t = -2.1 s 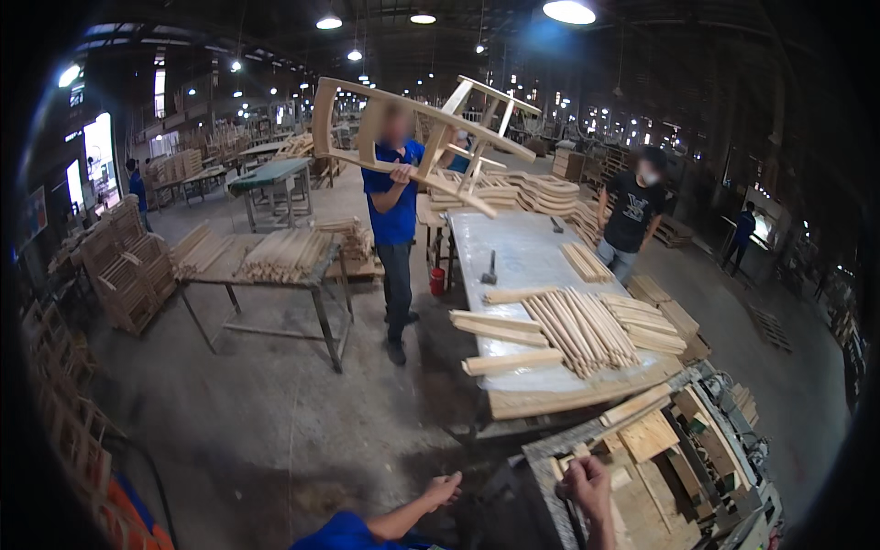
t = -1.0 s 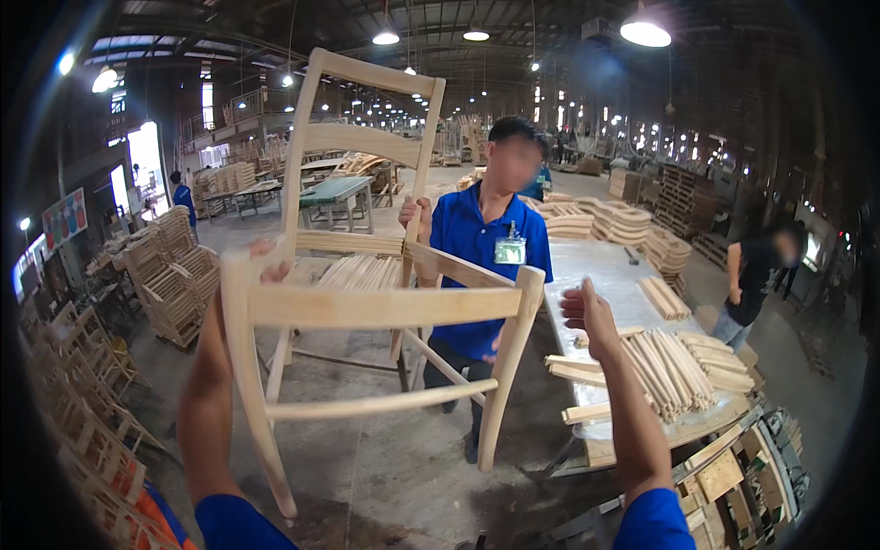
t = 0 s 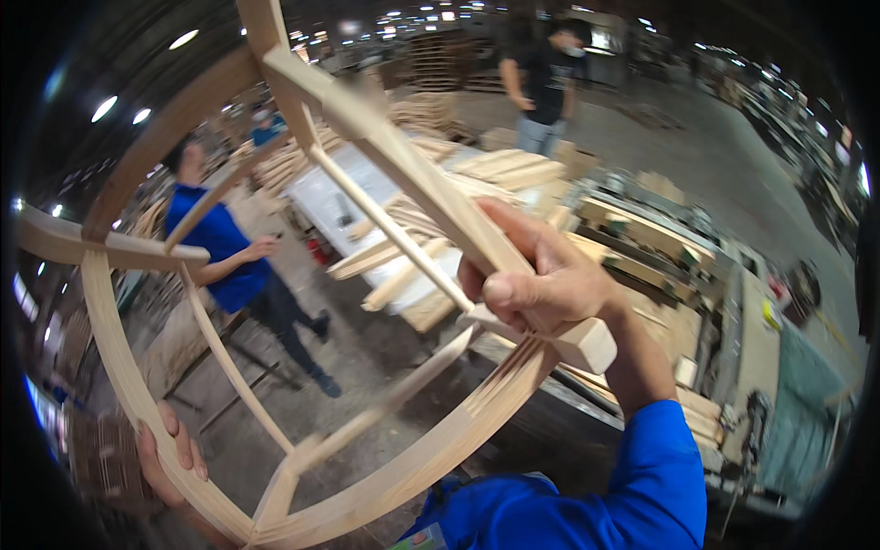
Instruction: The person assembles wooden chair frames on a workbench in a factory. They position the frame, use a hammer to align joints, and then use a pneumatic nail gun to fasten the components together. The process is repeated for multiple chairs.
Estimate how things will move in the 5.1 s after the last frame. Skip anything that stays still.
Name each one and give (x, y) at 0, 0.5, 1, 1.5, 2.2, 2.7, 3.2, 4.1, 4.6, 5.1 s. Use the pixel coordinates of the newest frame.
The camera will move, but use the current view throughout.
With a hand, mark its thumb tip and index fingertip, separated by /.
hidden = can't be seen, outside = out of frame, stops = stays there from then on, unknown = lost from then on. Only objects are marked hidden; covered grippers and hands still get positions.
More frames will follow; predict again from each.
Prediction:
wooden chair frame: (309, 296) (669, 256) (697, 230) (696, 244) (682, 267) (661, 282) (652, 277) (642, 281) stops
left hand: (135, 424)/(155, 411) (558, 176)/(564, 189) (628, 202)/(625, 217) (641, 234)/(637, 233) (632, 264)/(630, 261) (609, 284)/(606, 276) (587, 291)/(592, 266) (580, 294)/(584, 266) (584, 288)/(579, 259) (584, 288)/(577, 260)
right hand: (491, 290)/(448, 221) (820, 297)/(808, 276) (768, 292)/(772, 285) (745, 302)/(749, 303) (719, 315)/(721, 319) (687, 332)/(689, 336) (678, 336)/(685, 329) (674, 334)/(677, 334) (685, 332)/(675, 347) (683, 334)/(674, 345)

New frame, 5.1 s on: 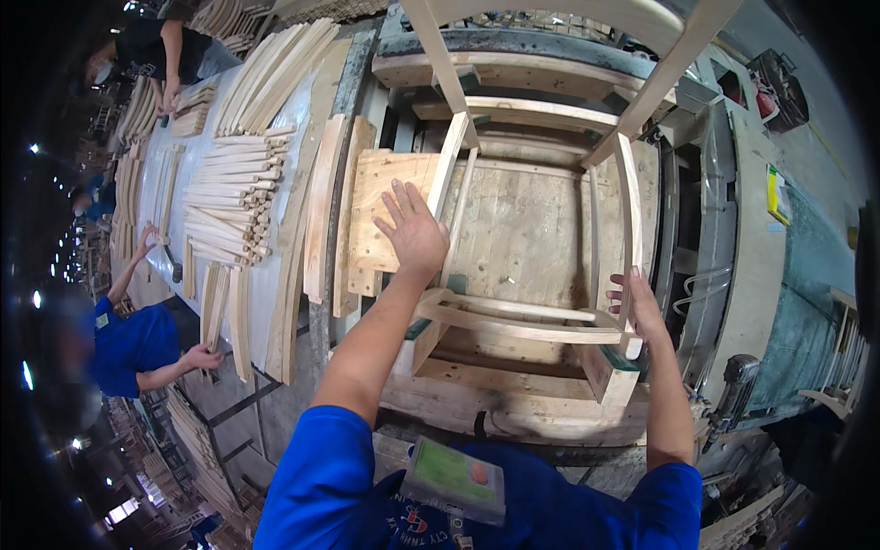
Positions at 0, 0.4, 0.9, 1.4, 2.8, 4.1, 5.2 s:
left hand: (438, 224)/(405, 186) (455, 172)/(402, 150) (446, 172)/(396, 148) (447, 170)/(396, 147) (447, 176)/(396, 152) (346, 328)/(342, 306) (500, 371)/(495, 338)
right hand: (635, 265)/(625, 261) (663, 222)/(649, 223) (646, 269)/(626, 263) (716, 415)/(718, 414) (711, 413)/(722, 411) (475, 436)/(480, 428) unknown

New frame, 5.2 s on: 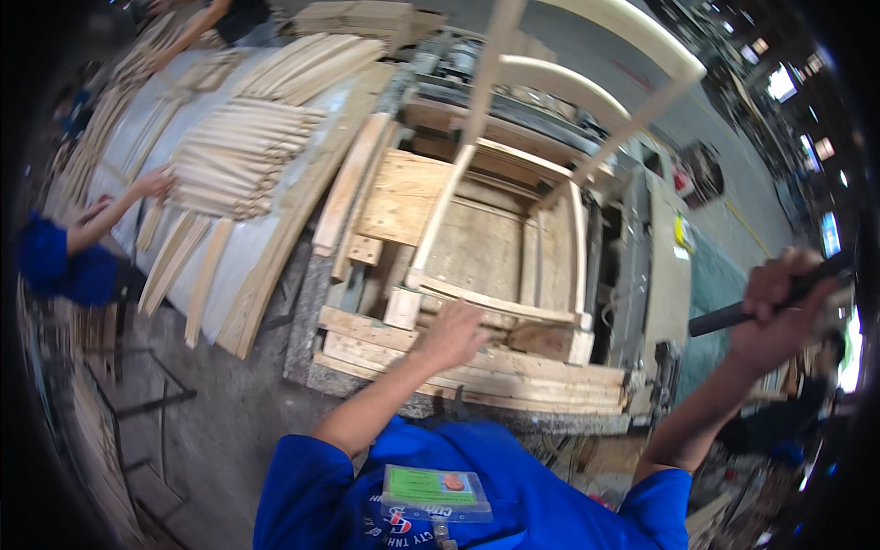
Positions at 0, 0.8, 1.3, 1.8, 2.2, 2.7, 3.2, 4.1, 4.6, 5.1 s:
black rubber mallet: (811, 282) (607, 189) (474, 375) (466, 377) (466, 363) (463, 354) (465, 371) (465, 371) hidden hidden
left hand: (479, 332)/(472, 307) (412, 325)/(410, 316) (421, 281)/(418, 272) (429, 238)/(417, 220) (433, 218)/(419, 189) (435, 205)/(426, 178) (418, 215)/(402, 180) (427, 210)/(418, 181) stops
right hand: (823, 276)/(788, 266) (642, 257)/(617, 275) (510, 401)/(520, 395) (607, 341)/(611, 340) (611, 305)/(617, 303) (633, 328)/(640, 328) (646, 404)/(644, 411) (615, 279)/(609, 280) (572, 264)/(551, 272) (582, 251)/(560, 264)

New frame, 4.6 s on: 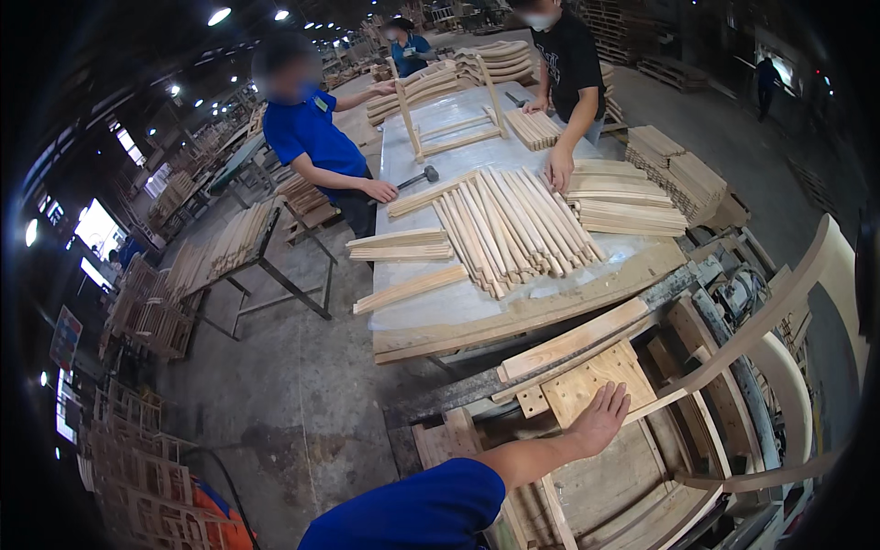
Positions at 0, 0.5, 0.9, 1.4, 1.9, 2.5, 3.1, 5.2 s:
left hand: (612, 419)/(626, 391) (616, 417)/(628, 390) (609, 420)/(620, 390) (618, 416)/(624, 382) (621, 413)/(628, 381) (620, 411)/(628, 380) (621, 413)/(629, 382) (498, 454)/(504, 447)
right hand: outside/(635, 545) outside/(646, 547) (705, 517)/(691, 512) outside outside outside outside unknown

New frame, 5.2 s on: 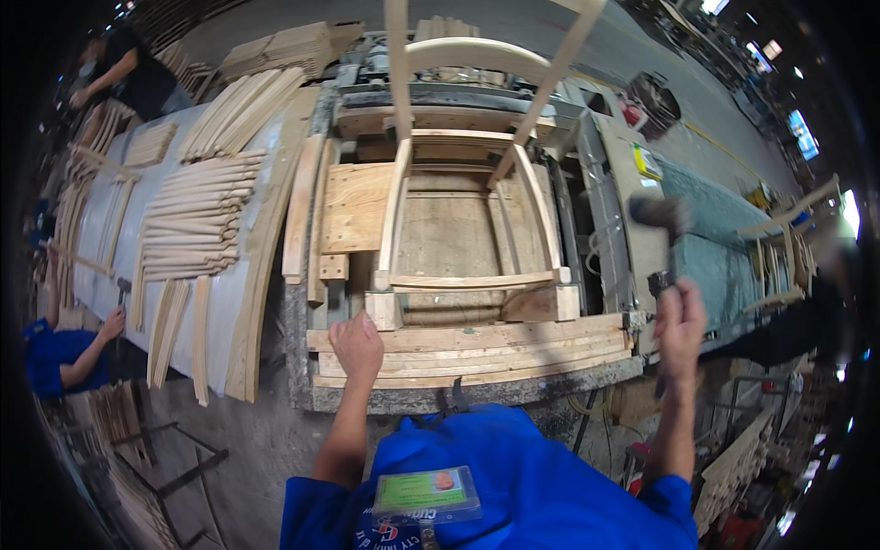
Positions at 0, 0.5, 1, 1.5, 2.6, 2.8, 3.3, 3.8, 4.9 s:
black rubber mallet: (670, 245) (593, 276) (524, 300) (500, 369) (495, 371) (494, 369) (477, 365) (458, 358) (438, 360)
left hand: (372, 317)/(369, 310) (375, 316)/(374, 311) (373, 316)/(371, 313) (373, 311)/(372, 319) (372, 310)/(374, 319) (372, 311)/(374, 320) (373, 311)/(374, 321) (376, 314)/(375, 313) (459, 378)/(456, 362)
right hand: (664, 308)/(663, 296) (656, 281)/(646, 294) (554, 334)/(560, 327) (527, 374)/(528, 362) (522, 373)/(520, 358) (522, 373)/(518, 359) (505, 374)/(509, 364) (483, 366)/(491, 359) (662, 311)/(679, 301)

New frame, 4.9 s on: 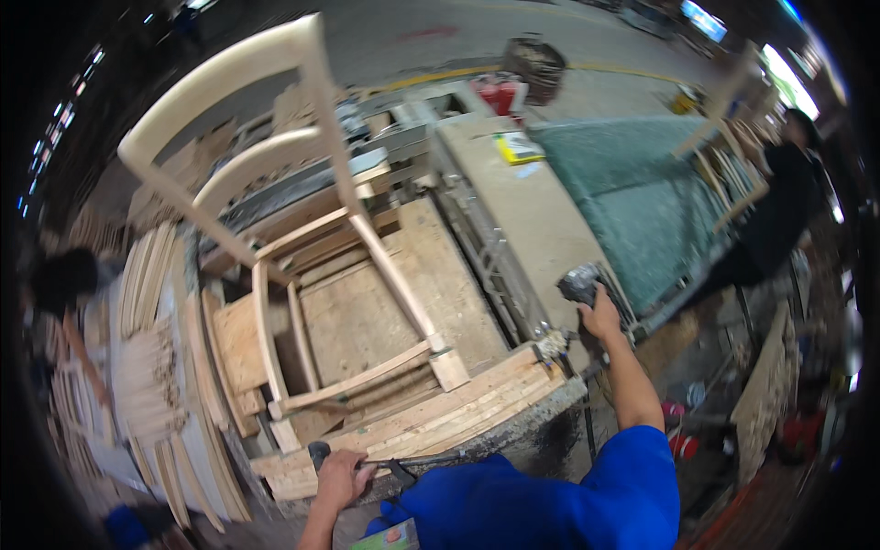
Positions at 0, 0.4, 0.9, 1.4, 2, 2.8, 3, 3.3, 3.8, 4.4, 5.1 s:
pneumatic nail gun: (591, 294) (612, 275) (428, 285) (411, 315) (408, 316) (357, 243) (358, 244) (358, 243) (329, 256) (300, 255) (313, 323)
left hand: (375, 467)/(368, 454) (439, 388)/(438, 377) (462, 313)/(479, 315) (441, 320)/(457, 316) (440, 322)/(455, 314) (333, 263)/(349, 257) (332, 262)/(349, 257) (336, 261)/(350, 256) (319, 284)/(341, 274) (299, 282)/(308, 263) (315, 341)/(331, 331)
right hand: (589, 304)/(606, 281) (612, 269)/(618, 270) (410, 268)/(424, 287) (391, 305)/(406, 319) (388, 308)/(401, 322) (354, 276)/(358, 265) (355, 276)/(359, 265) (357, 272)/(359, 259) (344, 284)/(340, 276) (314, 277)/(308, 269) (318, 301)/(319, 318)

